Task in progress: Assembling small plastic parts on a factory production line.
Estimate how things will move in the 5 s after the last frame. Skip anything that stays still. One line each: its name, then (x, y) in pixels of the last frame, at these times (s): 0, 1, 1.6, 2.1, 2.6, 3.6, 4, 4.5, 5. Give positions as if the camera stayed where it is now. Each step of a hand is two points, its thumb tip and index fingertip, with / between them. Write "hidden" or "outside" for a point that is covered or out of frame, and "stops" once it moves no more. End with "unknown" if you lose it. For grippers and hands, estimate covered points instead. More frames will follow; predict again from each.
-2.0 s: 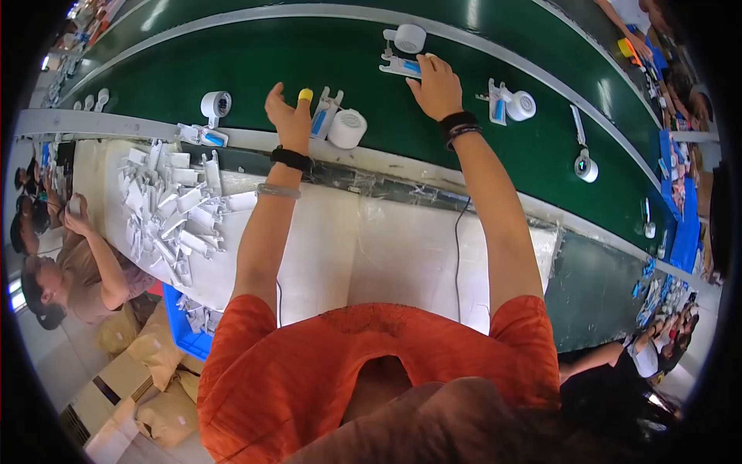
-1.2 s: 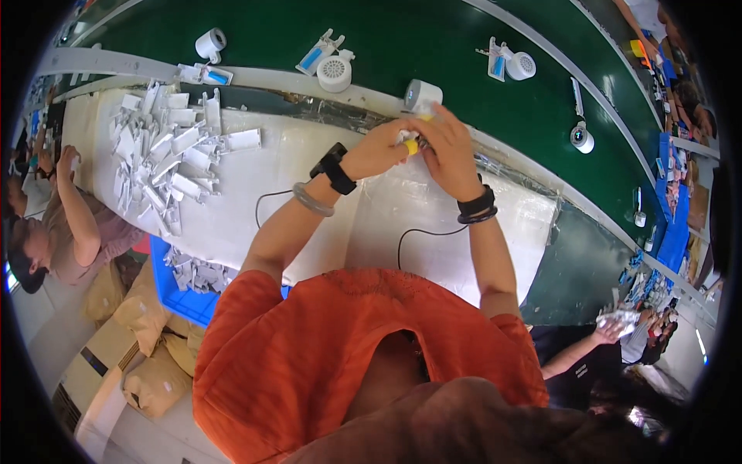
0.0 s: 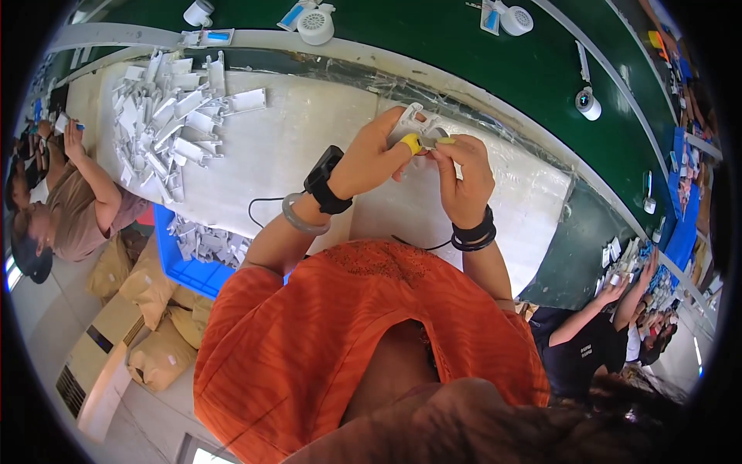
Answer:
white mini fan with blue battery: (427, 135) (430, 139) (434, 142) (457, 121) (452, 122) (380, 17) outside stops
white mini fan with blue battery: (515, 21) (515, 21) (515, 21) (515, 21) (515, 21) (515, 21) (515, 21) outside (432, 145)
left hand: (406, 146)/(424, 123) (427, 165)/(436, 135) (420, 159)/(432, 144) (400, 139)/(397, 131) (400, 137)/(400, 127) (271, 47)/(255, 34) outside (354, 15)/outside (406, 129)/(422, 74)
right hand: (434, 155)/(439, 146) (435, 155)/(440, 147) (446, 151)/(462, 128) (442, 136)/(472, 99) (435, 137)/(466, 101) (388, 28)/(410, 11) (403, 22)/(404, 6) outside (430, 115)/(417, 136)

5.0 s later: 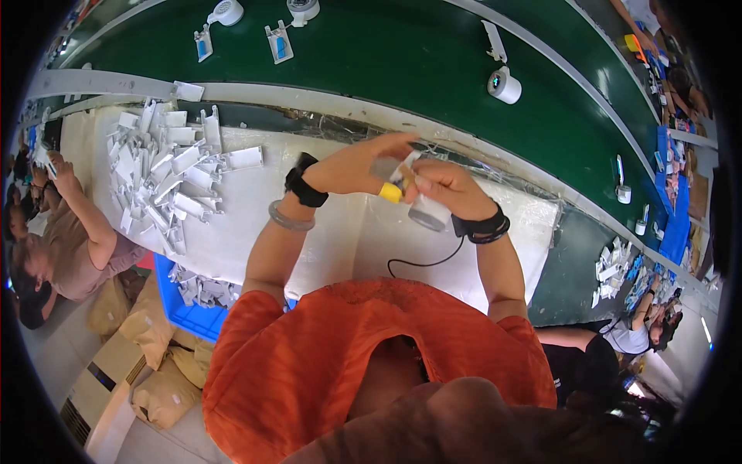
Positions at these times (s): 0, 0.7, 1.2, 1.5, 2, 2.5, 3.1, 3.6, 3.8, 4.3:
white mini fan with blue battery: (427, 209) (395, 214) (402, 213) (409, 199) (415, 205) (417, 207) (418, 209) (421, 212) (422, 213) (423, 221)
left hand: (400, 187)/(412, 130) (384, 183)/(400, 161) (397, 191)/(410, 182) (391, 203)/(406, 184) (401, 217)/(417, 194) (406, 218)/(417, 194) (414, 217)/(422, 191) (416, 221)/(420, 197) (416, 227)/(421, 197) (415, 232)/(429, 201)
right hand: (423, 178)/(411, 195) (413, 206)/(418, 199) (428, 204)/(434, 192) (419, 211)/(422, 203) (419, 217)/(422, 211) (420, 215)/(422, 209) (423, 218)/(425, 212) (425, 221)/(426, 216) (426, 224)/(426, 216) (426, 231)/(424, 222)

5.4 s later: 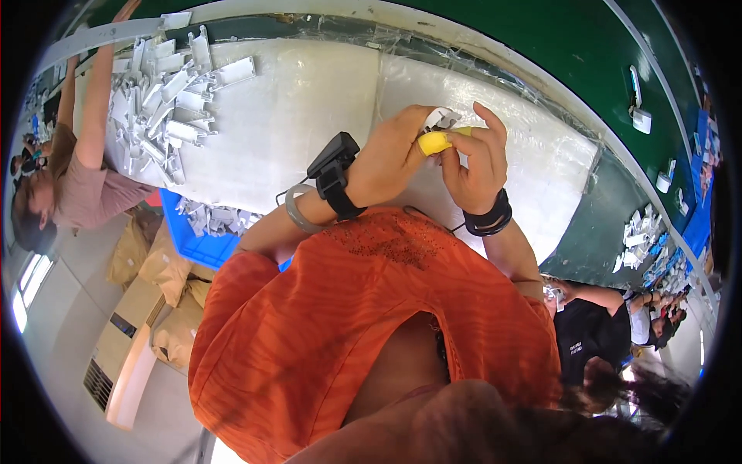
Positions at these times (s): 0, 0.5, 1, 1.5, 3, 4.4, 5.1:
white mini fan with blue battery: (441, 123) (442, 134) (469, 110) (466, 107) outside hidden hidden
white mini fan with blue battery: outside outside outside outside outside (441, 117) (447, 112)
left hand: (430, 132)/(449, 115) (432, 134)/(448, 125) (408, 123)/(406, 111) (401, 125)/(404, 114) outside (415, 106)/(435, 99) (424, 130)/(445, 102)
right hand: (447, 141)/(446, 134) (454, 130)/(455, 113) (452, 124)/(489, 88) (447, 121)/(486, 86) (435, 25)/(429, 17) (462, 126)/(465, 112) (451, 134)/(455, 126)

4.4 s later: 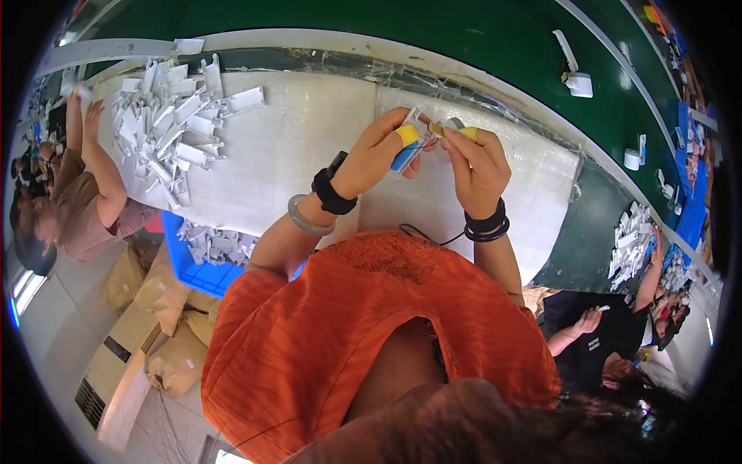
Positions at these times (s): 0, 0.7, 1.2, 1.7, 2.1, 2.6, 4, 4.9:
white mini fan with blue battery: (431, 136) (436, 131) (435, 138) (434, 138) (426, 135) (430, 140) (465, 127) (461, 116)
left hand: (409, 130)/(425, 124) (417, 151)/(434, 126) (419, 157)/(436, 135) (422, 161)/(430, 139) (415, 147)/(426, 136) (412, 154)/(432, 133) (403, 148)/(406, 138) (403, 137)/(406, 131)
right hand: (450, 145)/(452, 132) (440, 153)/(443, 144) (440, 155)/(444, 148) (440, 155)/(443, 149) (435, 154)/(436, 147) (436, 159)/(434, 150) (440, 141)/(468, 104) (436, 130)/(460, 95)

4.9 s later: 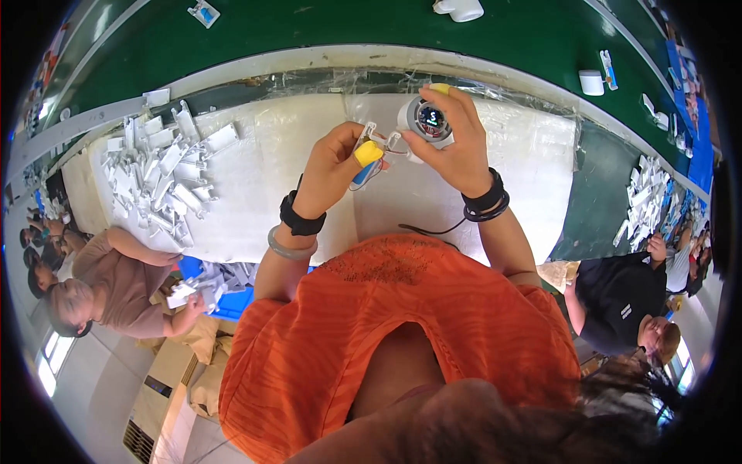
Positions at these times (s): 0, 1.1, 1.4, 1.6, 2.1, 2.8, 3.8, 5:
white mini fan with blue battery: (425, 119) (284, 2) stops
white mini fan with blue battery: (463, 8) (442, 59) (419, 146) (429, 219) (511, 317) (577, 328) stops
left hand: (375, 150)/(378, 141) (370, 79)/(364, 36) (406, 148)/(417, 105) (411, 168)/(402, 135) (472, 269)/(488, 244) (544, 297)/(562, 274) (565, 309)/(575, 288) (558, 310)/(568, 293)
right hand: (409, 134)/(425, 92) (431, 48)/(434, 46) (439, 165)/(438, 156) (446, 188)/(444, 178) (500, 271)/(509, 272) (558, 287)/(568, 293) (565, 292)/(572, 299) (568, 283)/(575, 280)

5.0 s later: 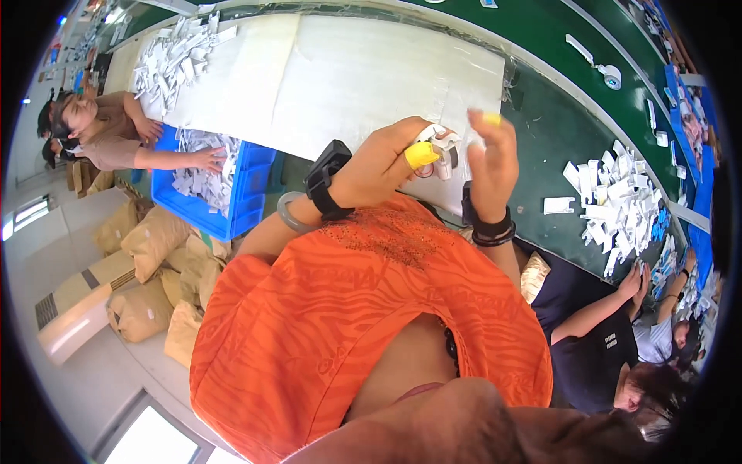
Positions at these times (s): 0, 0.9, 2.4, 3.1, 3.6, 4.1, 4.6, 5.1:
white mini fan with blue battery: (441, 151) (423, 86) outside stops
white mini fan with blue battery: outside outside (416, 5) (433, 78) (393, 138) (378, 136) (398, 113) (398, 94)
left hand: (427, 155)/(445, 139) (378, 95)/(381, 93) (290, 18)/(293, 9) (339, 62)/(343, 48) (335, 79)/(344, 64) (343, 64)/(361, 62) (348, 60)/(366, 48) (340, 70)/(362, 55)
right hand: (456, 146)/(461, 132) (413, 97)/(443, 74) outside (411, 34)/(369, 27) (353, 93)/(351, 98) (360, 107)/(363, 103) (376, 74)/(378, 60) (364, 74)/(362, 60)

